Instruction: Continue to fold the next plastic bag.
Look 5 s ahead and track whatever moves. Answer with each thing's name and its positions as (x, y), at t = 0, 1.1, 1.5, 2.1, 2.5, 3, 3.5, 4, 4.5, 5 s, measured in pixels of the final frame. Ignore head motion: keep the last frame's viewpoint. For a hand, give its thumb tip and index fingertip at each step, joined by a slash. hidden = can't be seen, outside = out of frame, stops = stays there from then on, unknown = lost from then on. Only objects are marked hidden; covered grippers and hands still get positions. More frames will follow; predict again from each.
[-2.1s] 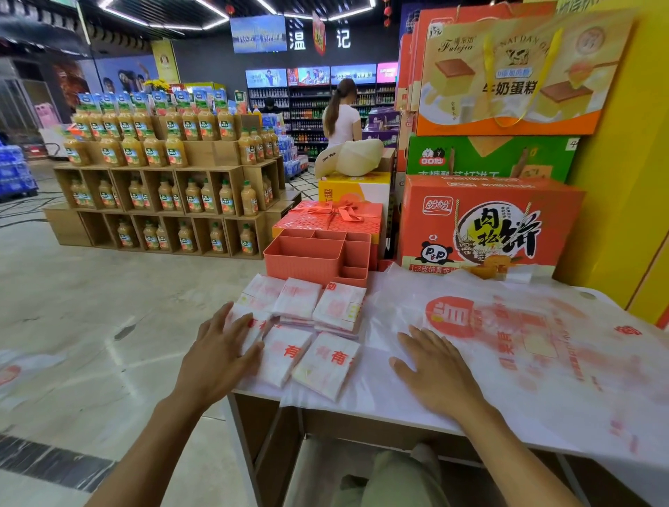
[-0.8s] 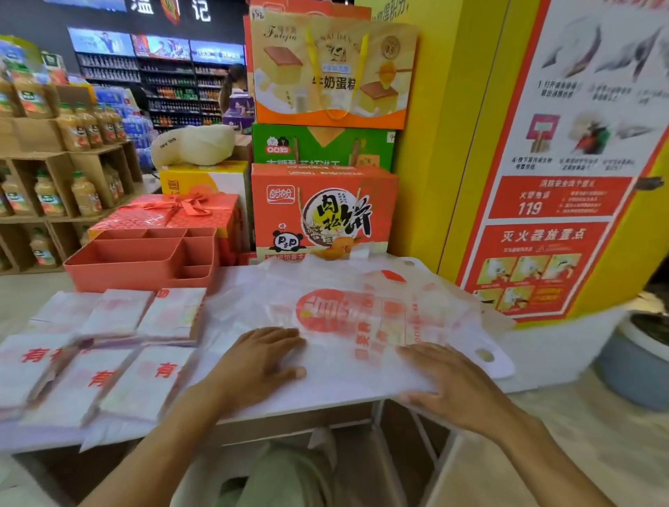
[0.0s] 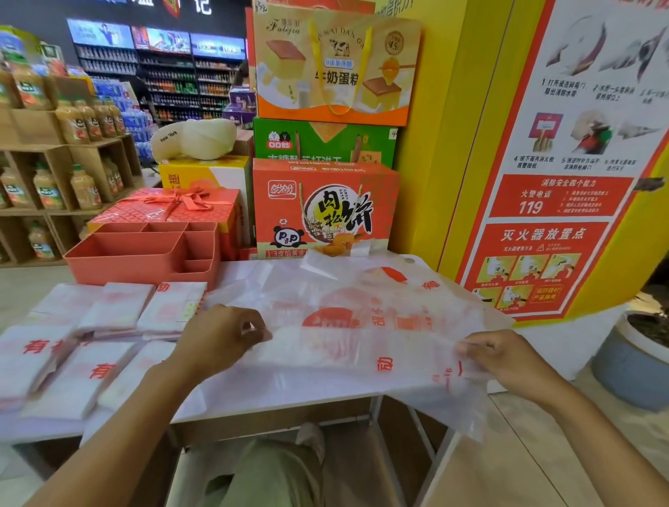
white plastic bag with red logo: (361, 335) (384, 328) (380, 337) (376, 335) (369, 333) (372, 336) (375, 337) (369, 321) stops
left hand: (266, 331)/(266, 334) (335, 351)/(335, 322) (314, 337)/(328, 329) (332, 313)/(335, 302) (352, 336)/(354, 314) (339, 351)/(331, 311) (334, 354)/(330, 317) (314, 311)/(309, 299) (295, 314)/(289, 304) (279, 305)/(281, 299)
right hand: (459, 345)/(459, 364) (435, 366)/(435, 334) (458, 358)/(459, 361) (420, 330)/(419, 322) (382, 341)/(382, 312) (418, 357)/(421, 318) (427, 348)/(428, 333) (430, 318)/(438, 306) (449, 316)/(445, 308) (409, 328)/(402, 306)

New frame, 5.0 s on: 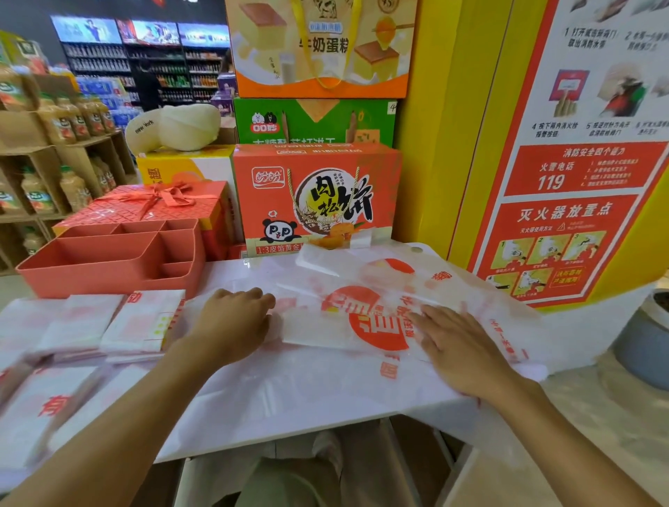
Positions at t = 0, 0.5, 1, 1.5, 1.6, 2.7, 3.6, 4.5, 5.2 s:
white plastic bag with red logo: (371, 324) (388, 325) (380, 323) (382, 321) (384, 321) (379, 322) (377, 323) (349, 278) (311, 334)
left hand: (268, 310)/(271, 303) (259, 309)/(260, 304) (327, 347)/(323, 305) (312, 330)/(312, 301) (303, 336)/(311, 303) (328, 316)/(343, 304) (342, 351)/(342, 315) (308, 307)/(315, 289) (279, 423)/(321, 383)
right hand: (420, 331)/(411, 304) (439, 331)/(423, 304) (419, 328)/(419, 305) (418, 328)/(421, 303) (418, 326)/(420, 303) (407, 342)/(409, 312) (402, 348)/(409, 309) (414, 255)/(410, 244) (325, 305)/(318, 290)

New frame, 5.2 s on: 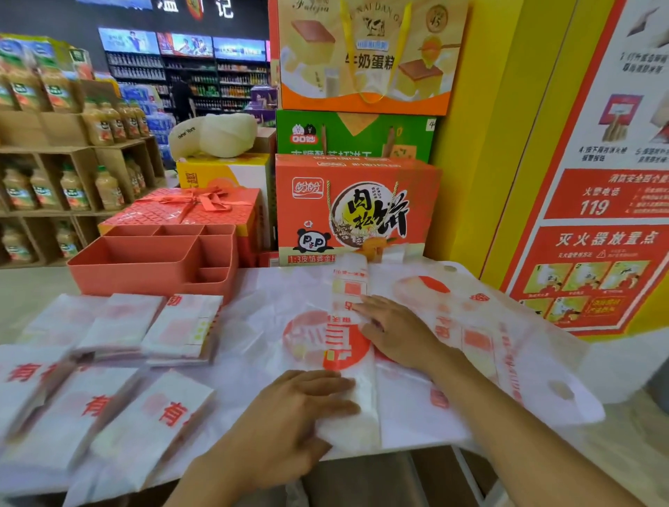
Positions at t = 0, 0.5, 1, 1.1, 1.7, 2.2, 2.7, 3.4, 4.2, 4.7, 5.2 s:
white plastic bag with red logo: (350, 350) (352, 342) (352, 333) (350, 333) (352, 333) (355, 335) (352, 340) (347, 348) (344, 335) (355, 337) (355, 336)
left hand: (321, 443)/(364, 405) (325, 392)/(349, 380) (340, 362)/(322, 379) (341, 361)/(321, 379) (335, 363)/(325, 334) (320, 360)/(343, 335) (331, 359)/(324, 371) (326, 365)/(329, 318) (310, 359)/(332, 333) (334, 352)/(334, 353) (338, 350)/(323, 357)
right hand: (362, 321)/(354, 304) (366, 399)/(350, 371) (369, 366)/(371, 374) (370, 364)/(378, 377) (362, 369)/(367, 323) (354, 390)/(358, 337) (363, 385)/(366, 345) (374, 368)/(369, 317) (364, 359)/(361, 331) (376, 352)/(369, 354) (366, 360)/(370, 367)

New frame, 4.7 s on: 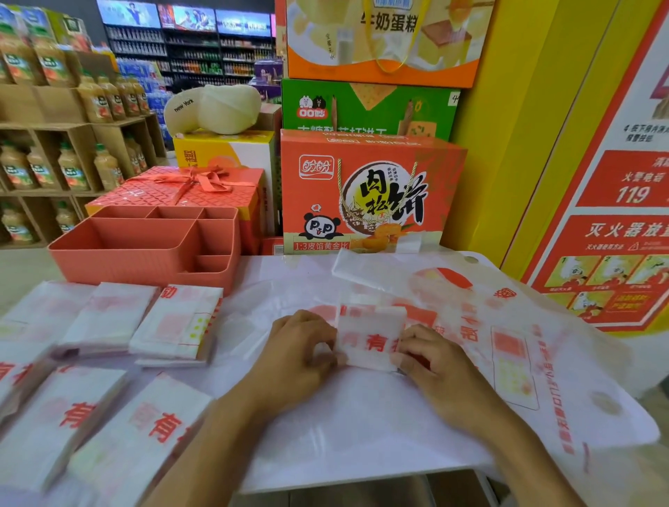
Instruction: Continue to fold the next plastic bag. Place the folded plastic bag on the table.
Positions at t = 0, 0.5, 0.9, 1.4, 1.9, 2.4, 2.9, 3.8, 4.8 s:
white plastic bag with red logo: (369, 337) (370, 336) (367, 335) (367, 343) (371, 342) (367, 344) (332, 373) (297, 364) (312, 346)
left hand: (345, 353)/(346, 355) (351, 352)/(333, 360) (351, 357)/(360, 326) (342, 342)/(351, 313) (355, 346)/(352, 307) (356, 350)/(364, 310) (345, 401)/(341, 344) (300, 405)/(312, 350) (287, 389)/(323, 343)
right hand: (393, 355)/(385, 356) (383, 364)/(386, 371) (389, 356)/(394, 368) (387, 357)/(404, 369) (393, 355)/(388, 310) (409, 336)/(419, 299) (439, 377)/(442, 332) (404, 371)/(405, 331) (411, 377)/(409, 335)

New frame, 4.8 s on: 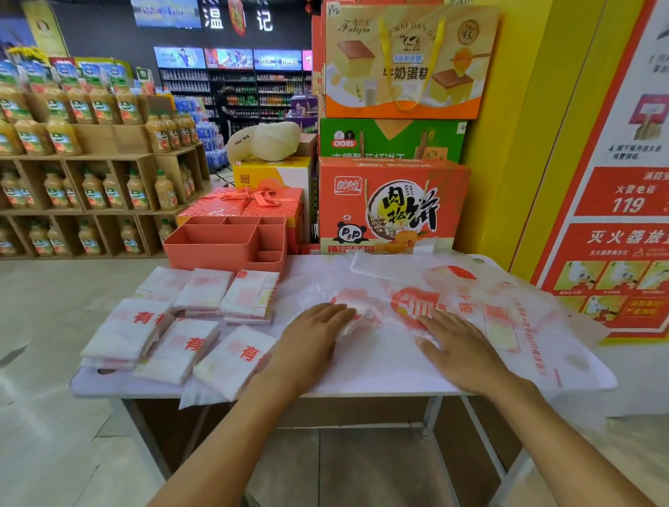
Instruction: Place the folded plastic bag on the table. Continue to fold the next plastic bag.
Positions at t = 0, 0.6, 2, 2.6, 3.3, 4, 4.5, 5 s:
white plastic bag with red logo: (345, 318) (191, 339) (187, 331) stops
white plastic bag with red logo: (468, 316) (468, 316) (468, 316) (468, 316) (460, 330) (457, 326) (464, 333) (458, 333)
left hand: (328, 341)/(354, 309) (181, 379)/(198, 340) (347, 346)/(350, 312) (398, 380)/(395, 333) (366, 323)/(368, 334) (425, 350)/(426, 320) (414, 358)/(412, 327) (359, 327)/(366, 322)
right hand: (420, 338)/(420, 311) (326, 336)/(335, 306) (426, 339)/(441, 309) (469, 399)/(467, 337) (595, 349)/(584, 343) (495, 364)/(493, 330) (543, 397)/(533, 357) (580, 372)/(565, 367)

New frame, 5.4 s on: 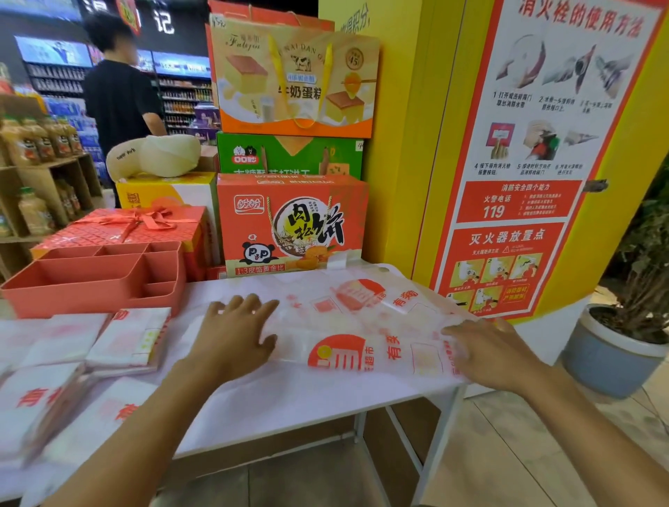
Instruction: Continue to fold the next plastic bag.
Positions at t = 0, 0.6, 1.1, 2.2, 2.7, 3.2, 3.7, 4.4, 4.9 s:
white plastic bag with red logo: (366, 345) (361, 352) (363, 350) (354, 336) (353, 329) (335, 331) (345, 333) (340, 334) (347, 327)
left hand: (276, 333)/(274, 298) (318, 373)/(313, 331) (321, 372)/(328, 337) (332, 352)/(334, 324) (288, 342)/(279, 315) (241, 349)/(253, 332) (292, 343)/(307, 330) (309, 348)/(307, 336) (284, 342)/(300, 323)
right hand: (454, 353)/(442, 342) (406, 379)/(403, 341) (415, 371)/(413, 348) (367, 349)/(365, 324) (402, 333)/(392, 311) (356, 335)/(365, 312) (358, 336)/(359, 314) (346, 347)/(356, 319) (367, 331)/(368, 321)

